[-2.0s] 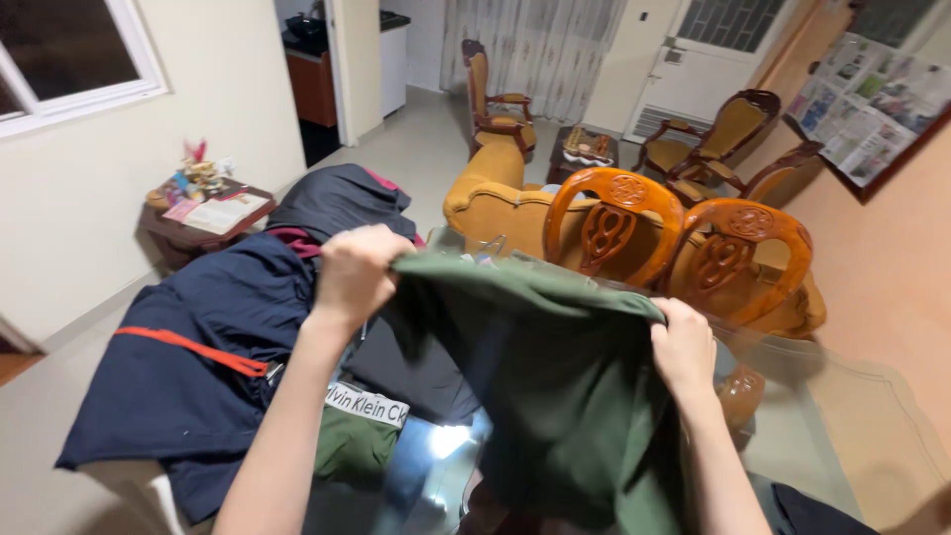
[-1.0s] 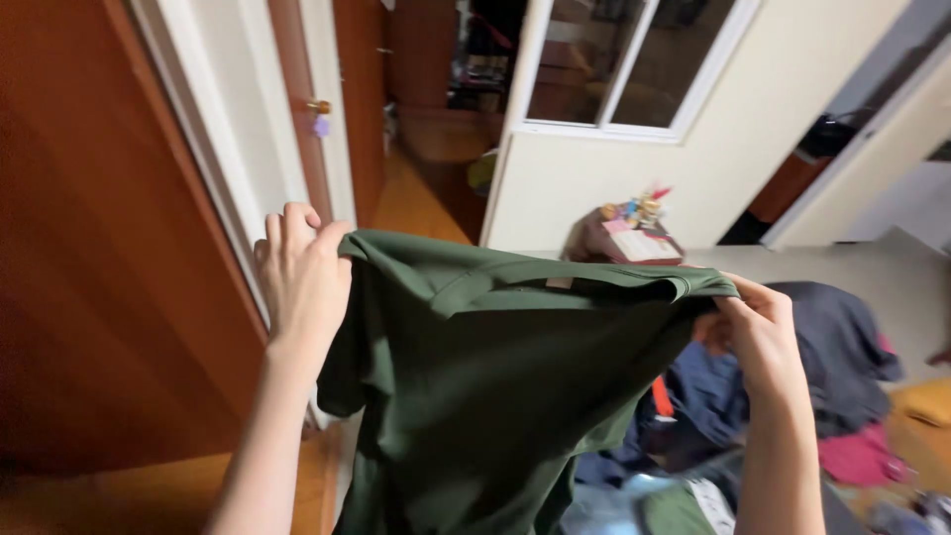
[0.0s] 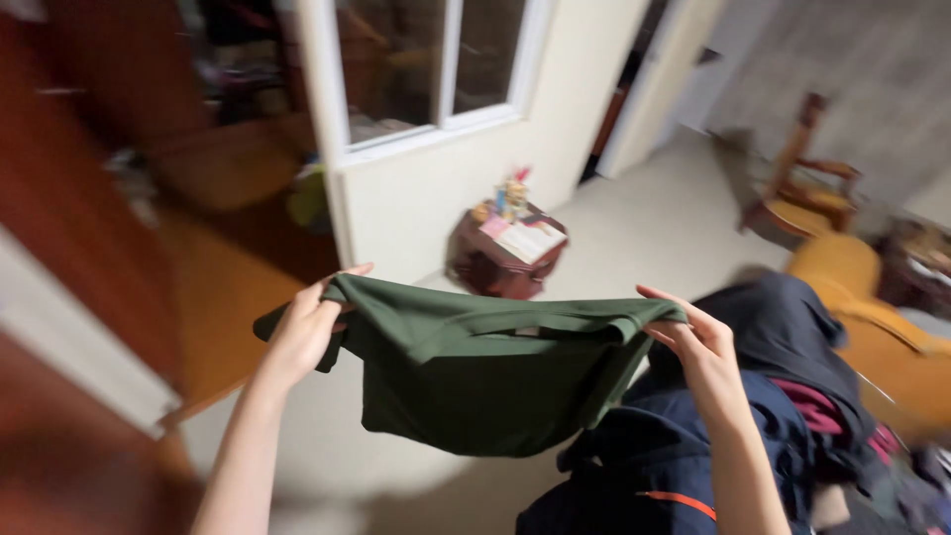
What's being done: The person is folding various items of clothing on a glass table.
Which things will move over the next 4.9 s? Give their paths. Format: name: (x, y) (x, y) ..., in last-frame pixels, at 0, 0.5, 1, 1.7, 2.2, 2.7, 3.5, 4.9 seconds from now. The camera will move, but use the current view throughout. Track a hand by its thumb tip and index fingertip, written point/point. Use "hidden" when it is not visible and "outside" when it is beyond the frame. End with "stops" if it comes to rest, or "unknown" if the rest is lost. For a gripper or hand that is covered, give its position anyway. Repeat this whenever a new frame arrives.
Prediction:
dark green T-shirt: (483, 364) (571, 255) (717, 217) (785, 353) (806, 357) (853, 369) stops
left hand: (337, 293)/(368, 265) (515, 144)/(524, 158) (704, 110)/(729, 106) (906, 313)/(923, 315) (914, 390)/(946, 394) (894, 400)/(926, 414) outside unknown
right hand: (670, 310)/(646, 291) (697, 262)/(706, 240) (817, 272)/(853, 243) (934, 412)/outside (906, 371)/(946, 394) (833, 350)/(866, 372) outside unknown

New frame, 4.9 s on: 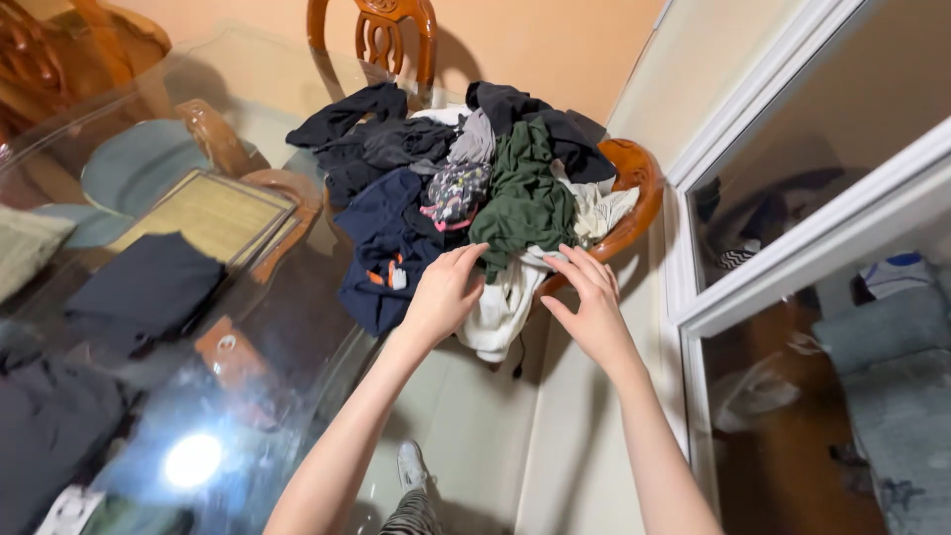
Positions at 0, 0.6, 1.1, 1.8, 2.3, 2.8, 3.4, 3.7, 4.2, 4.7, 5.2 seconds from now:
dark green T-shirt: (523, 196) (523, 196) (536, 177) (485, 123) (325, 225) (223, 334) (213, 328) (139, 326) (146, 308) (193, 313) (130, 254)
left hand: (480, 281)/(481, 246) (529, 202)/(531, 167) (527, 98)/(536, 100) (449, 113)/(422, 103) (204, 215)/(217, 184) (161, 285)/(120, 278) (141, 382)/(169, 348) (14, 392)/(14, 347) (73, 385)/(102, 352) (19, 321)/(26, 313) (239, 264)/(220, 271)
right hand: (547, 297)/(551, 260) (562, 177)/(566, 145) (542, 185)/(539, 153) (497, 75)/(472, 57) (297, 151)/(296, 123) (254, 287)/(261, 275) (143, 186)/(108, 222) (184, 317)/(176, 321) (81, 217)/(47, 242) (103, 198)/(91, 223) (80, 198)/(88, 192)

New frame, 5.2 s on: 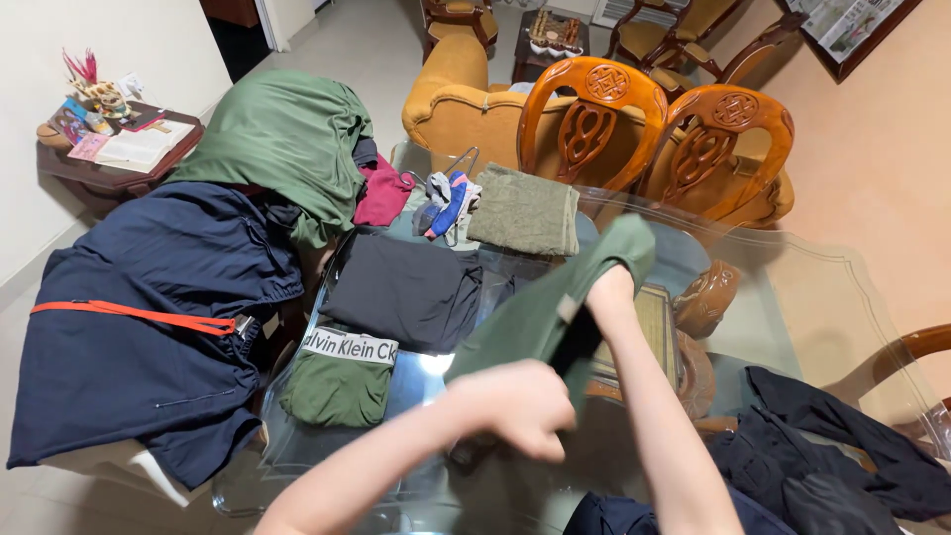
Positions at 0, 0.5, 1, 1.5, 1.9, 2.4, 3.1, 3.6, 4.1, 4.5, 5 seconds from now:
dark green T-shirt: (542, 327) (569, 310) (570, 314) (547, 345) (522, 329) (520, 365) (561, 328) (572, 332) (563, 353) (525, 343) (511, 384)
left hand: (551, 448)/(540, 425) (532, 247)/(510, 223) (526, 249)/(499, 235) (531, 275)/(525, 273) (397, 194)/(391, 204) (540, 282)/(541, 291) (591, 312)/(560, 301) (613, 419)/(600, 414) (528, 261)/(507, 250) (462, 223)/(448, 226) (487, 258)/(497, 264)
right hand: (578, 275)/(586, 274) (547, 270)/(543, 240) (556, 281)/(556, 262) (584, 282)/(576, 278) (611, 296)/(595, 299) (563, 279)/(566, 274) (607, 266)/(584, 253) (576, 257)/(555, 243) (573, 265)/(554, 253) (560, 272)/(545, 264) (510, 326)/(493, 311)

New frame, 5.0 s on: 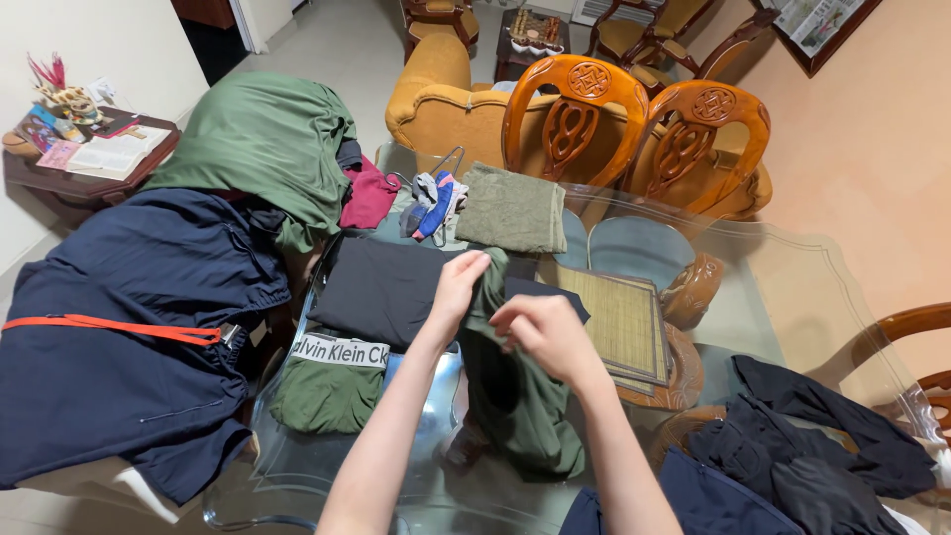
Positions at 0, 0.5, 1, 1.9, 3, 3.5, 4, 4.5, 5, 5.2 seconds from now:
dark green T-shirt: (516, 379) (479, 385) (353, 439) outside outside outside outside outside (208, 99) (243, 140)
left hand: (487, 254)/(496, 259) (455, 378)/(463, 325) (197, 480)/(186, 485) outside outside outside outside outside (314, 59)/(345, 36) (332, 128)/(359, 105)
right hand: (514, 322)/(496, 306) (456, 269)/(456, 257) (379, 294)/(384, 284) outside outside outside outside outside (284, 141)/(292, 113) (300, 165)/(318, 178)

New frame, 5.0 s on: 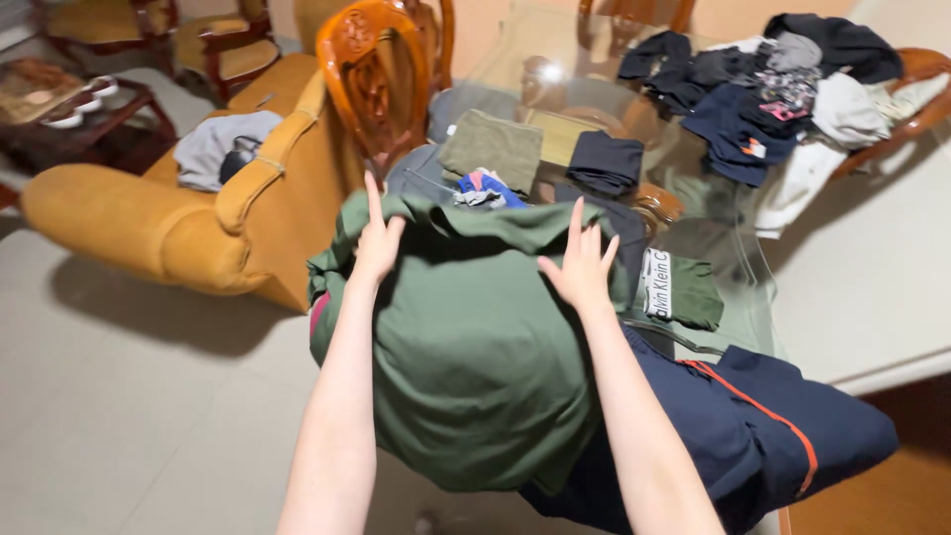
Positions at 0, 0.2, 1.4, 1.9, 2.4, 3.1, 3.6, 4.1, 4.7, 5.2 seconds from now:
dark green T-shirt: (475, 342) (469, 350) (528, 288) stops
gray patterned camisole with pink trim: (788, 94) (788, 94) (788, 94) (788, 94) (788, 94) (788, 94) (791, 84) (790, 6) (744, 38) (719, 119)
left hand: (401, 220)/(366, 178) (420, 266)/(392, 230) outside outside outside (915, 83)/(914, 51) (801, 99)/(784, 85) outside (759, 13)/(746, 26) (731, 118)/(721, 122)
right hand: (538, 262)/(585, 203) (541, 267)/(561, 249) outside outside outside outside (829, 78)/(817, 59) outside outside (709, 44)/(706, 56)

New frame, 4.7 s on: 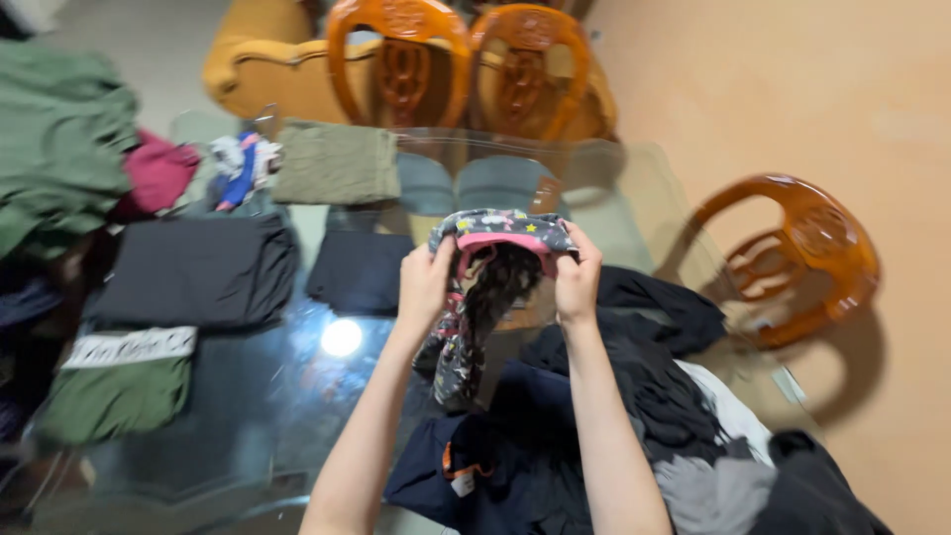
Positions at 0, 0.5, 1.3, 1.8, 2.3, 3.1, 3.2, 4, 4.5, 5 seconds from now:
gray patterned camisole with pink trim: (483, 282) (344, 307) (295, 280) (366, 258) (344, 231) outside outside outside outside outside
left hand: (454, 243)/(458, 255) (198, 244)/(214, 248) (90, 222)/(120, 240) (79, 151)/(84, 130) (331, 269)/(331, 236) outside outside unknown
right hand: (546, 241)/(541, 226) (397, 219)/(385, 228) (378, 185)/(375, 175) (426, 84)/(420, 55) (280, 90)/(268, 73) outside outside outside outside outside

